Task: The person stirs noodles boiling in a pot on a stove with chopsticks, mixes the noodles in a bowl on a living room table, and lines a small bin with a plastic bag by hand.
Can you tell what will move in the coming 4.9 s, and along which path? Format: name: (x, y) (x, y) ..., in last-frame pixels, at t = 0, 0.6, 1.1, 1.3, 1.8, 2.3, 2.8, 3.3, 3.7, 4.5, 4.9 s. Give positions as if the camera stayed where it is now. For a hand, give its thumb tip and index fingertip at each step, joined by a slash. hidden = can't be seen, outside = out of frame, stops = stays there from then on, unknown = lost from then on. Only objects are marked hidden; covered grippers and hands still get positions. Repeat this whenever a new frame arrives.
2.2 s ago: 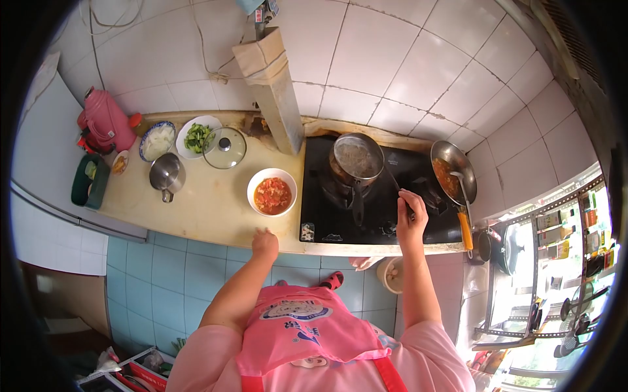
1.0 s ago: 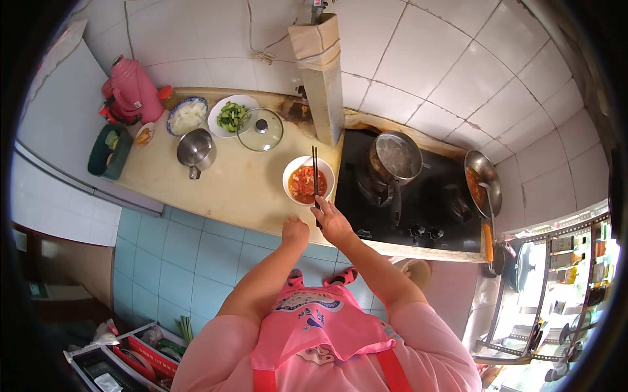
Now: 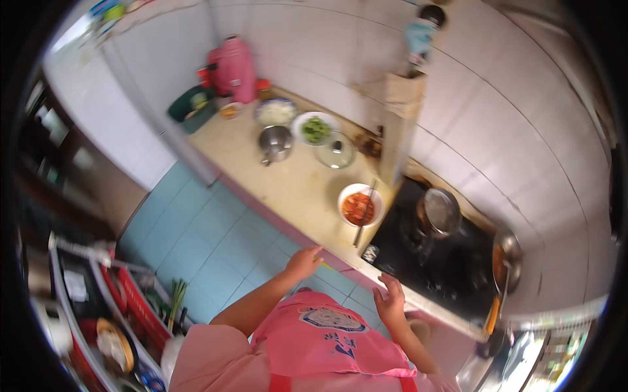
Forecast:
dark wooden chopstick: hidden hidden hidden hidden hidden hidden hidden hidden hidden (107, 323) (99, 269)
dark wooden chopstick: hidden hidden hidden hidden hidden hidden hidden hidden hidden (107, 322) (99, 268)
left hand: (321, 260)/(320, 246) (280, 350)/(278, 341) (185, 387)/(181, 378) outside outside unknown
right hand: (376, 290)/(381, 279) (319, 349)/(314, 343) (184, 390)/(178, 385) outside unknown

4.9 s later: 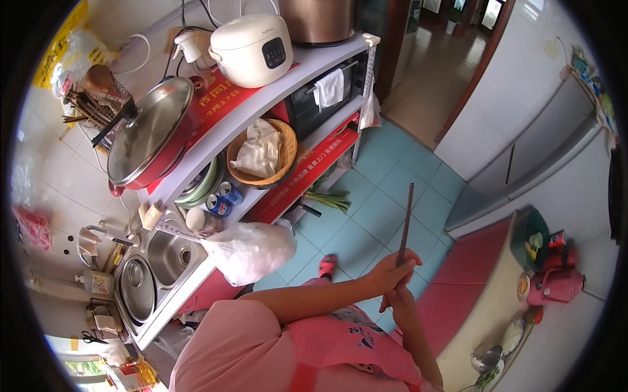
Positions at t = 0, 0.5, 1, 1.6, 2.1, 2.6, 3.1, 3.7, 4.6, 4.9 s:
dark wooden chopstick: (404, 235) (445, 133) (459, 91) (442, 49) (433, 34) (435, 25) (450, 21) (477, 26) (499, 37) (508, 44)
dark wooden chopstick: (406, 235) (446, 134) (460, 92) (443, 49) (434, 35) (436, 25) (450, 21) (477, 26) (500, 37) (508, 44)
left hand: (414, 260)/(419, 265) (458, 145)/(462, 153) (468, 97)/(473, 106) (451, 53)/(454, 58) (443, 35)/(444, 38) (442, 26)/(443, 28) (454, 22)/(455, 25) (478, 28)/(478, 31) (499, 36)/(499, 39) (506, 42)/(506, 44)
right hand: (391, 288)/(383, 290) (445, 176)/(439, 179) (467, 115)/(463, 118) (450, 61)/(448, 66) (437, 42)/(434, 44) (438, 30)/(437, 32) (448, 24)/(447, 25) (476, 27)/(475, 27) (495, 36)/(494, 36) (504, 42)/(503, 43)

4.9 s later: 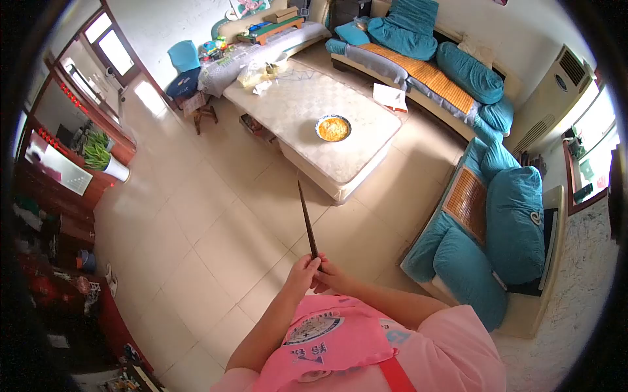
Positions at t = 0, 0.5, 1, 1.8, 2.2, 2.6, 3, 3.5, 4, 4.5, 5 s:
dark wooden chopstick: (308, 227) (303, 139) (307, 118) (323, 97) (328, 82) (327, 81) (311, 92) (312, 101) (317, 110) (314, 107) (314, 98)
dark wooden chopstick: (310, 227) (308, 141) (337, 117) (349, 89) (357, 88) (350, 94) (350, 103) (352, 114) (345, 119) (341, 113) (340, 119)
left hand: (318, 260)/(324, 258) (302, 159)/(308, 164) (300, 125)/(302, 127) (315, 96)/(322, 100) (321, 84)/(328, 88) (322, 85)/(327, 85) (310, 88)/(313, 93) (311, 99)/(313, 101) (312, 106)/(315, 109) (308, 103)/(311, 106) (314, 95)/(316, 98)
right hand: (314, 272)/(310, 276) (299, 168)/(294, 172) (341, 132)/(341, 134) (352, 92)/(352, 93) (359, 91)/(358, 94) (362, 92)/(357, 96) (357, 104)/(355, 107) (355, 116)/(355, 117) (350, 121)/(349, 122) (347, 116)/(346, 117) (345, 121)/(345, 123)

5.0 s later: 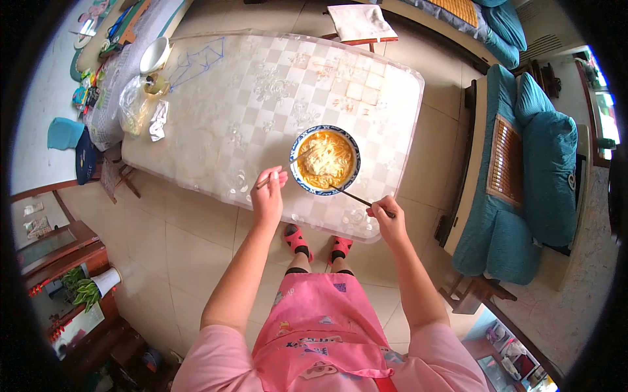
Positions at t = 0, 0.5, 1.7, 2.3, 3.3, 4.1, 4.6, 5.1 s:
dark wooden chopstick: (275, 177) (285, 161) (284, 186) (293, 174) (308, 181) (316, 179) (330, 193) (329, 189)
dark wooden chopstick: (361, 201) (359, 175) (367, 165) (362, 185) (356, 182) (341, 178) (336, 195) (333, 192)
left hand: (273, 172)/(279, 169) (276, 156)/(284, 157) (274, 187)/(279, 184) (276, 177)/(285, 175) (307, 202)/(307, 193) (320, 199)/(321, 185) (332, 220)/(334, 201) (325, 223)/(330, 200)
right hand: (375, 205)/(375, 209) (372, 181)/(371, 183) (378, 168)/(376, 169) (381, 190)/(379, 192) (364, 203)/(367, 197) (344, 195)/(344, 188) (341, 228)/(337, 210) (340, 227)/(333, 207)

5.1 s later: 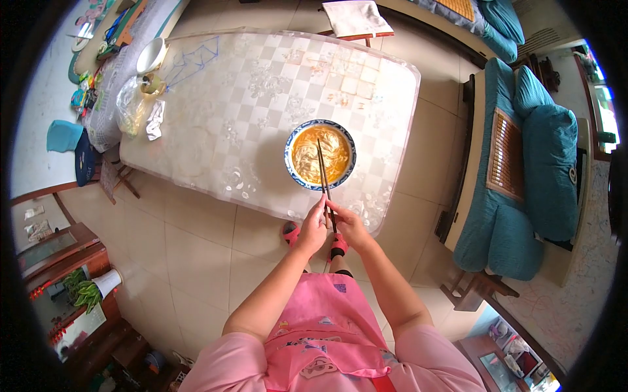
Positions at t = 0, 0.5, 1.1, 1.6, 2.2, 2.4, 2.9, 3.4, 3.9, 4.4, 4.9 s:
dark wooden chopstick: (323, 183) (325, 185) (330, 187) (330, 188) (338, 179) (332, 190) (336, 188) (338, 164) stops
dark wooden chopstick: (328, 186) (330, 187) (333, 187) (333, 188) (341, 178) (334, 190) (338, 188) (342, 164) stops
left hand: (320, 218)/(324, 194) (328, 225)/(320, 200) (338, 198)/(347, 199) (338, 199)/(345, 201) (321, 211)/(328, 210) (316, 214)/(324, 213) (312, 219)/(320, 217) (307, 221)/(315, 219) (302, 222)/(310, 221) (302, 222)/(310, 221) (296, 272)/(308, 262)
right hand: (335, 222)/(327, 201) (333, 220)/(330, 208) (341, 228)/(340, 221) (337, 229)/(338, 228) (349, 209)/(345, 213) (348, 220)/(347, 222) (351, 222)/(350, 224) (346, 198)/(341, 200) (343, 185)/(340, 187) (359, 184)/(358, 180) (377, 291)/(368, 284)

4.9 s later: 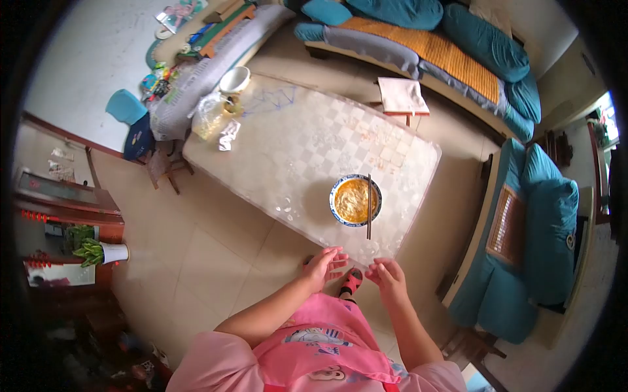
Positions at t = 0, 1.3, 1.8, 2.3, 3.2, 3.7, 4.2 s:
left hand: (334, 250)/(341, 249) outside outside outside outside unknown
right hand: (381, 265)/(376, 261) outside outside outside unknown

